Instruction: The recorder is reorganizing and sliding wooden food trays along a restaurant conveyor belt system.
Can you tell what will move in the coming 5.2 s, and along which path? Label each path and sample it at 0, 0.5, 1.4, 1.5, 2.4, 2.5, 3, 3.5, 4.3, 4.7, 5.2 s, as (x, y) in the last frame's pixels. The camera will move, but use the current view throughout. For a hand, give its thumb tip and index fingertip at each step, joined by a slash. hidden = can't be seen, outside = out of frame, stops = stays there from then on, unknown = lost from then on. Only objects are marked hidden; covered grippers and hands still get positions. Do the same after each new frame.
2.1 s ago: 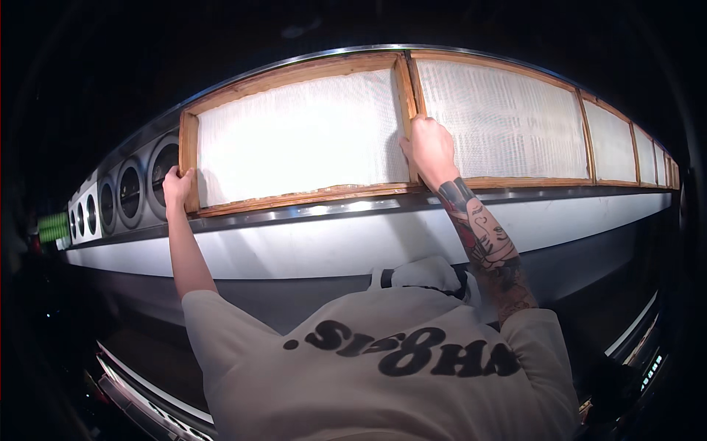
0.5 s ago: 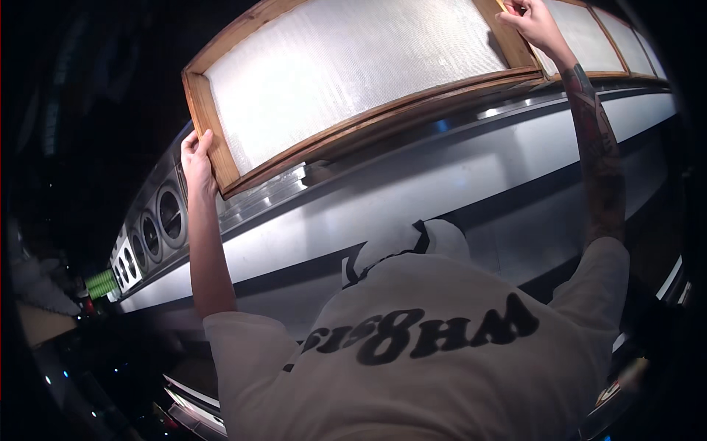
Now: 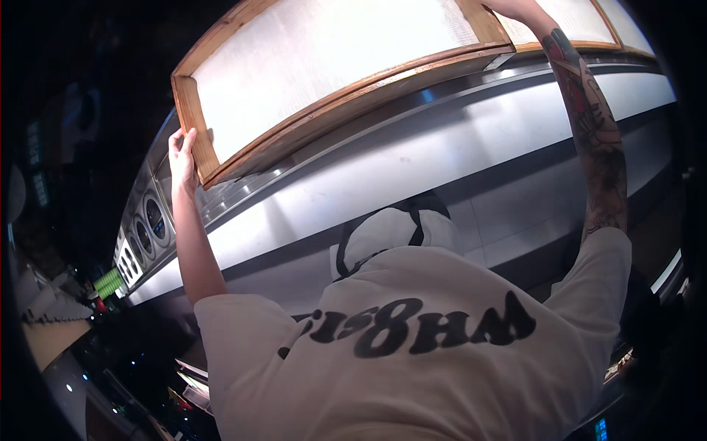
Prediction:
deep wooden tray with white liner: (326, 64) (322, 55) (312, 53) (312, 53) (322, 55) (324, 58) (336, 74) (330, 62) (323, 28) stops
left hand: (192, 130)/(188, 129) (192, 130)/(191, 131) (192, 126)/(204, 124) (193, 126)/(205, 124) (201, 114)/(210, 111) (201, 118)/(210, 115) (200, 121)/(210, 111) (197, 112)/(202, 96) (151, 201)/(162, 197) (365, 119)/(370, 119) (478, 53)/(459, 58)
right hand: (485, 26)/(491, 20) (533, 19)/(541, 16) (551, 30)/(563, 32) (552, 27)/(565, 29) outside outside outside outside (553, 73)/(543, 66) (577, 234)/(574, 227) (600, 178)/(596, 173)

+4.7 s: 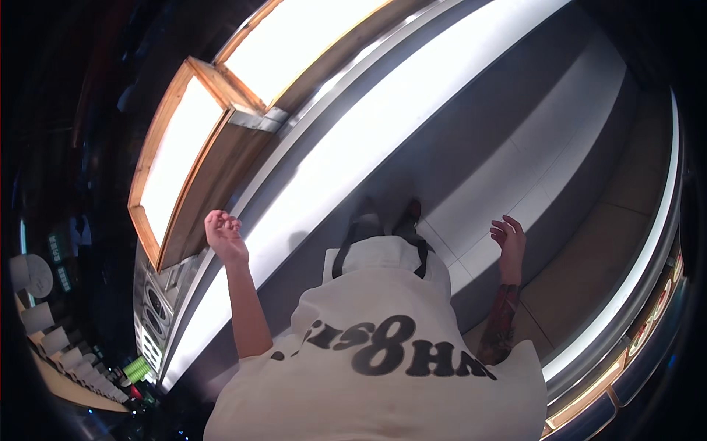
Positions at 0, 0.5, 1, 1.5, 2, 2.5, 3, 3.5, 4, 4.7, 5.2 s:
wooden tray with white ribbed liner: (300, 39) (300, 39) (300, 39) (319, 54) (324, 48) (322, 49) (323, 43) (352, 53) (355, 57) (355, 60) (379, 64)
left hand: (212, 216)/(218, 213) (286, 113)/(289, 120) (310, 74)/(310, 109) (305, 82)/(309, 107) (311, 79)/(312, 111) (326, 88)/(323, 109) (325, 67)/(315, 61) (342, 78)/(330, 75) (272, 147)/(260, 160) (273, 134)/(285, 145) (268, 197)/(274, 196)
right hand: (505, 222)/(503, 216) (505, 146)/(501, 143) (485, 51)/(481, 53) (460, 14)/(459, 18) (428, 2)/outside (401, 16)/(395, 7) (398, 10)/(394, 2) (421, 17)/(416, 9) (425, 12)/(424, 11) outside/(457, 8) outside/(486, 15)

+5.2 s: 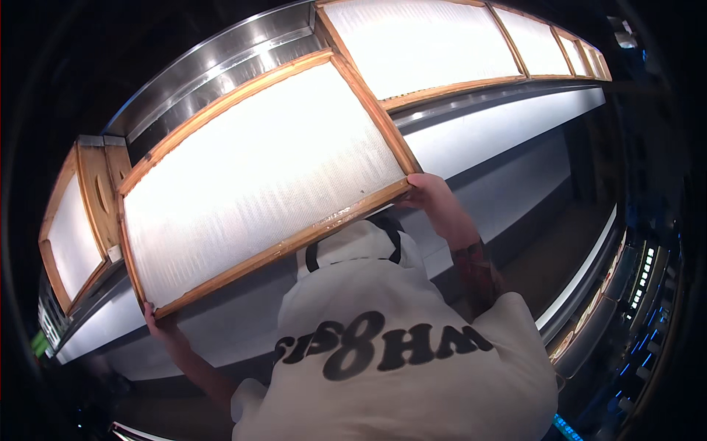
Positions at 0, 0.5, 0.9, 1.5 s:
wooden tray with white ribbed liner: (260, 182) (344, 97) (469, 46) (460, 37)
left hand: (144, 312)/(148, 299) (147, 292)/(148, 272) (290, 78)/(285, 78) (289, 66)/(283, 73)
right hand: (414, 176)/(398, 184) (507, 124)/(482, 120) (552, 80)/(543, 91) (535, 63)/(527, 47)

